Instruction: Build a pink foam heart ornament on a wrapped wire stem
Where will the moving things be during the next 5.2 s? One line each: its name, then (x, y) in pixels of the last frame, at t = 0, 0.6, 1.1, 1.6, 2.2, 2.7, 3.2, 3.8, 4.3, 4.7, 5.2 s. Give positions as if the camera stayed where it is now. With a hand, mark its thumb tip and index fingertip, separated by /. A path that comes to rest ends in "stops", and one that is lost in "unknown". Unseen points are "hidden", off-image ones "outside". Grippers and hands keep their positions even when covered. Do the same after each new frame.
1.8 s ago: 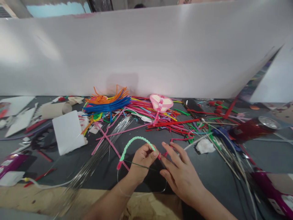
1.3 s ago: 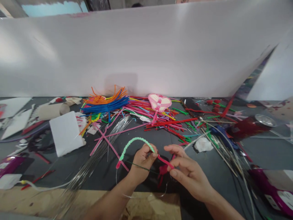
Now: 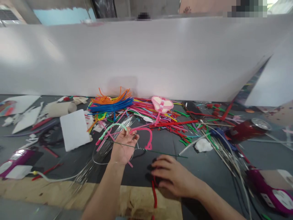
wire loop with mint green wrapping and stem: (116, 125) (121, 129) (124, 127) (143, 132) (145, 135) (145, 135) (142, 135) (142, 132) (145, 129) stops
long hot pink pipe cleaner: (149, 131) (160, 138) (162, 139) (180, 157) (183, 161) (182, 158) (162, 164) (167, 162) (165, 166) (171, 166) (165, 163)
short red pipe cleaner: (154, 193) outside hidden hidden hidden hidden hidden hidden hidden hidden hidden
short curved dark pink pipe cleaner: (155, 174) (162, 182) (169, 189) hidden hidden hidden hidden hidden hidden hidden hidden
left hand: (133, 132)/(130, 131) (140, 135)/(138, 135) (142, 137)/(139, 137) (161, 149)/(159, 152) (163, 150)/(162, 154) (163, 153)/(161, 157) (160, 149)/(159, 153) (160, 149)/(159, 149) (165, 154)/(163, 156) (160, 147)/(158, 149) (162, 149)/(160, 152)
right hand: (160, 181)/(153, 177) (185, 153)/(179, 153) (169, 180)/(162, 181) (172, 157)/(168, 153) (174, 164)/(170, 159) (173, 152)/(174, 157) (160, 169)/(163, 174) (166, 158)/(167, 169) (165, 160)/(165, 171) (168, 158)/(164, 156) (163, 164)/(160, 163)

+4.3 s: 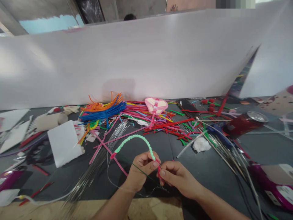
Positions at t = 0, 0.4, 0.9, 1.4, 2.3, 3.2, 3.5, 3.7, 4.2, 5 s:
long hot pink pipe cleaner: (161, 176) (167, 175) (162, 172) (166, 172) (159, 167) (165, 170) (165, 171) (163, 170) (174, 160) (162, 183)
left hand: (159, 162)/(158, 164) (154, 154)/(154, 156) (157, 156)/(156, 160) (157, 159)/(156, 163) (156, 155)/(155, 158) (155, 155)/(156, 159) (156, 156)/(156, 161) (159, 158)/(158, 164) (152, 153)/(151, 157) (152, 151)/(150, 155)
right hand: (160, 170)/(162, 181) (164, 166)/(160, 163) (160, 173)/(156, 172) (163, 163)/(165, 168) (162, 172)/(160, 173) (160, 169)/(164, 171) (160, 168)/(167, 177) (163, 162)/(168, 173) (171, 154)/(172, 160) (161, 168)/(162, 176)

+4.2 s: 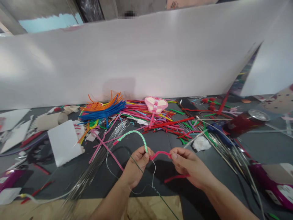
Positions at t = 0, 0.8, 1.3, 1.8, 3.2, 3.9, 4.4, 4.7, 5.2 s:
wire loop with mint green wrapping and stem: (136, 132) (133, 133) (134, 134) (135, 133) (142, 135) (134, 137) (140, 138) (139, 139) (136, 137)
long hot pink pipe cleaner: (173, 159) (161, 183) (157, 195) (150, 196) (146, 204) (154, 174) (155, 173) (156, 171) (182, 156)
left hand: (151, 153)/(150, 157) (151, 151)/(149, 155) (151, 152)/(151, 156) (152, 152)/(152, 156) (158, 159)/(158, 160) (153, 153)/(153, 157) (157, 156)/(157, 161) stops
right hand: (171, 153)/(172, 159) (160, 167)/(161, 175) (159, 167)/(158, 171) (159, 166)/(158, 170) (162, 170)/(157, 175) (165, 164)/(162, 167) (165, 167)/(164, 168) (163, 166)/(160, 167) (175, 157)/(174, 149)

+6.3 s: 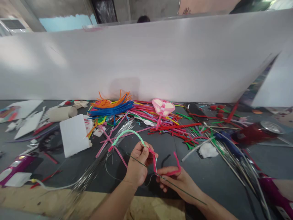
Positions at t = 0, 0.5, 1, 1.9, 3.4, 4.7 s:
wire loop with mint green wrapping and stem: (130, 132) (142, 134) (149, 133) (160, 123) (133, 118) (120, 120)
long hot pink pipe cleaner: (167, 174) (174, 170) (183, 186) (192, 199) (153, 182) (157, 159)
left hand: (149, 145)/(147, 148) (161, 153)/(160, 156) (165, 158)/(164, 161) (169, 153)/(167, 151) (146, 144)/(146, 145) (139, 137)/(138, 141)
right hand: (160, 177)/(156, 172) (170, 162)/(171, 169) (168, 168)/(165, 173) (171, 154)/(168, 157) (168, 134)/(167, 136) (166, 160)/(164, 165)

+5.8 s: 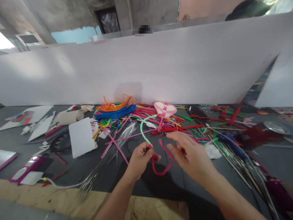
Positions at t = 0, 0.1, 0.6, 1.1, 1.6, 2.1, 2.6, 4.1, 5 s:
wire loop with mint green wrapping and stem: (142, 124) (141, 124) (147, 127) (139, 124) (136, 128) (126, 134) (126, 125) (145, 118) (127, 120)
long hot pink pipe cleaner: (166, 170) (164, 170) (160, 176) (165, 148) (165, 162) (154, 173) (165, 167) (183, 173) (176, 170)
left hand: (156, 148)/(154, 151) (154, 147)/(152, 150) (156, 152)/(153, 153) (151, 145)/(148, 149) (148, 144)/(147, 147) (145, 143)/(145, 146) (147, 144)/(147, 147) (156, 148)/(156, 148) (150, 144)/(147, 144)
right hand: (171, 144)/(167, 139) (183, 133)/(180, 131) (166, 150)/(163, 154) (178, 138)/(171, 133) (155, 150)/(157, 159) (148, 163)/(148, 173) (158, 161)/(159, 168) (165, 145)/(164, 147) (162, 146)/(162, 148)

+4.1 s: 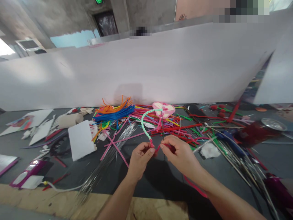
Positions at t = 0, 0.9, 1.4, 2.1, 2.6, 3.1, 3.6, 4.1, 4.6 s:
wire loop with mint green wrapping and stem: (143, 119) (124, 122) (124, 125) (126, 122) (125, 125) (128, 121) (128, 122) (130, 123) (136, 122)
long hot pink pipe cleaner: (181, 172) (173, 170) (176, 175) (165, 180) (170, 176) (151, 179) (145, 180) (145, 179) (134, 179)
left hand: (154, 148)/(154, 148) (148, 145)/(145, 145) (154, 151)/(153, 149) (153, 151)/(152, 147) (154, 151)/(150, 150) (150, 146)/(152, 147) (152, 147)/(149, 150) (141, 140)/(144, 141) (141, 140)/(142, 142)
right hand: (163, 145)/(161, 147) (159, 147)/(160, 148) (156, 147)/(157, 151) (157, 146)/(158, 151) (156, 146)/(156, 151) (157, 144)/(158, 149) (156, 145)/(157, 149) (153, 148)/(155, 152) (164, 137)/(160, 138)

